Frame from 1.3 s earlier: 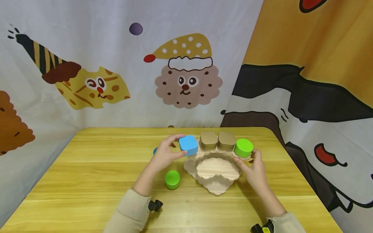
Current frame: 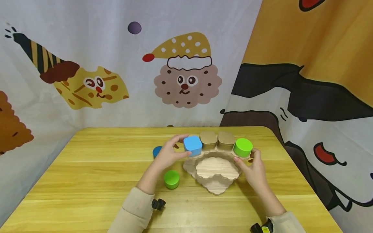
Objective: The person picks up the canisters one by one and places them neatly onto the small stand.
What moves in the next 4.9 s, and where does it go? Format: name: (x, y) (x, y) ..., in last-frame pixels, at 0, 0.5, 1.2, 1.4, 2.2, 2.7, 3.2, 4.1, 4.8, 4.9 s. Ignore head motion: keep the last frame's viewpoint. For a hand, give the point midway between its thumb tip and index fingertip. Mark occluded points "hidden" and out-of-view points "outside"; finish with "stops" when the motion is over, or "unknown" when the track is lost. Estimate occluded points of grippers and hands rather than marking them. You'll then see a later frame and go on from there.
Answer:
dark blue round canister: (157, 152) (157, 152) (157, 152) (157, 152) (159, 153) (158, 151) (157, 149) (162, 147) (182, 153) (186, 154)
left hand: (191, 144) (176, 143) (160, 148) (159, 149) (160, 152) (158, 150) (158, 147) (164, 147) (185, 152) (189, 153)

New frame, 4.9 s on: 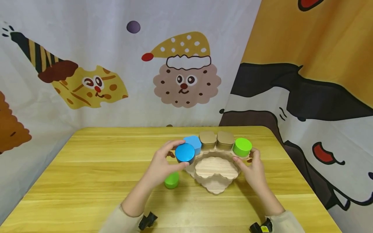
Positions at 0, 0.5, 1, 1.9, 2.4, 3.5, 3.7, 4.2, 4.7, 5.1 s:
dark blue round canister: (185, 154) (203, 159) (216, 167) (224, 166) (225, 166) stops
left hand: (188, 153) (207, 158) (221, 167) (228, 165) (230, 165) (231, 165) (230, 165) (219, 172) (201, 178) (184, 175)

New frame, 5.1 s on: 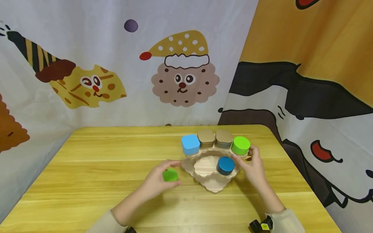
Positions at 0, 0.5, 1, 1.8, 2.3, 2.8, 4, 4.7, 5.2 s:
green round canister: (170, 177) (170, 177) (169, 178) (169, 177) (172, 176) (180, 177) (201, 173) (203, 168) (205, 166)
left hand: (183, 174) (173, 173) (173, 176) (173, 177) (177, 176) (185, 178) (205, 172) (208, 166) (210, 164)

